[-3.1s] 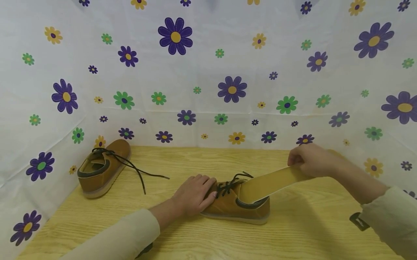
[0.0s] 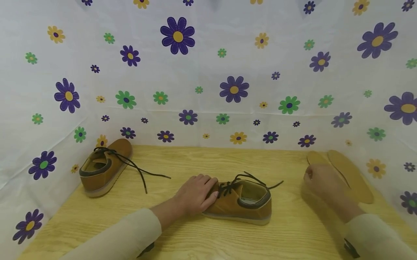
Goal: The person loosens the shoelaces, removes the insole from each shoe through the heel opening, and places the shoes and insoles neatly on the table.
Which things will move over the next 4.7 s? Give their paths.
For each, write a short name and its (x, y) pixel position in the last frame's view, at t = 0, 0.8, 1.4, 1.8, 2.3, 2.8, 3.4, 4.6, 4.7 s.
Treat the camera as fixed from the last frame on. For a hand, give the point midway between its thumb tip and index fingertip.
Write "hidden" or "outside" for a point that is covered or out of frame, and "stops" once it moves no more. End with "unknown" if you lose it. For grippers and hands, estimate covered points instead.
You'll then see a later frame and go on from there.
brown lace-up shoe: (235, 203) (235, 203) (235, 203) (236, 202) (236, 202) (235, 197) (232, 193) (224, 194) (224, 194)
right hand: (295, 173) (259, 180) (254, 184) (255, 187) (254, 190) (254, 192) (249, 195) (236, 194) (239, 192)

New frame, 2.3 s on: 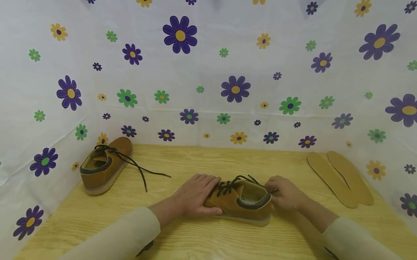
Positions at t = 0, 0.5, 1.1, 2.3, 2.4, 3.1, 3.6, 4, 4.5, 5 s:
brown lace-up shoe: (236, 201) (235, 196) (233, 193) (225, 194) (224, 194) (221, 193) (211, 189) (201, 185) (189, 182) (172, 179)
left hand: (214, 189) (212, 182) (205, 184) (207, 186) (206, 187) (198, 184) (189, 181) (180, 179) (168, 176) (152, 172)
right hand: (255, 190) (254, 192) (249, 195) (237, 194) (239, 192) (263, 178) (271, 179) (276, 180) (283, 181) (288, 181)

